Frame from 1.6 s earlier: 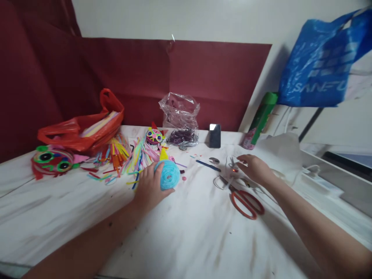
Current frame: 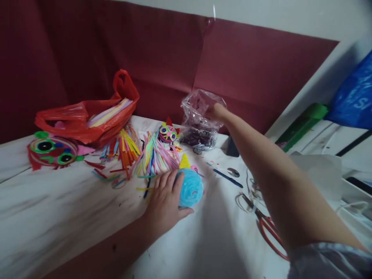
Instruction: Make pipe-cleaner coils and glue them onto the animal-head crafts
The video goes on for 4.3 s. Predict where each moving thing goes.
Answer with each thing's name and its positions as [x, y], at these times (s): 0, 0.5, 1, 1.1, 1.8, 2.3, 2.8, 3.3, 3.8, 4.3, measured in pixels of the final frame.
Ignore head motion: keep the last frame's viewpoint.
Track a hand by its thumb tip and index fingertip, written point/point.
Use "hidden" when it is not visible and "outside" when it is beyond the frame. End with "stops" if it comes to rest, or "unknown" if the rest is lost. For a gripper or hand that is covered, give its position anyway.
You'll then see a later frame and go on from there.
blue animal-head craft with yellow ears: [188, 188] [200, 191] [202, 191] stops
dark purple tassel: hidden [272, 197] outside outside [248, 272] [236, 248] [235, 252] [230, 265] [249, 273] [222, 248]
left hand: [190, 208]/[186, 174] [196, 215]/[198, 181] [239, 260]/[229, 251] [229, 247]/[223, 252] [235, 257]/[235, 252] [221, 237]/[214, 228] [232, 255]/[227, 247] [220, 246]/[219, 258] [219, 226]/[213, 233] [208, 203]/[212, 188]

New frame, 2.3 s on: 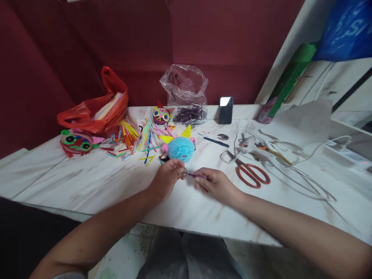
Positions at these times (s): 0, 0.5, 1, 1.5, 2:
dark purple tassel: [198, 177] [195, 177] [193, 185] [206, 188] [193, 181]
left hand: [186, 170]/[184, 168] [191, 178]/[192, 176] [187, 177]/[187, 184] [187, 166]/[184, 171] [183, 156]/[186, 146]
right hand: [194, 178]/[195, 184] [199, 178]/[201, 188] [189, 179]/[185, 173] [188, 169]/[189, 174] [184, 160]/[186, 164]

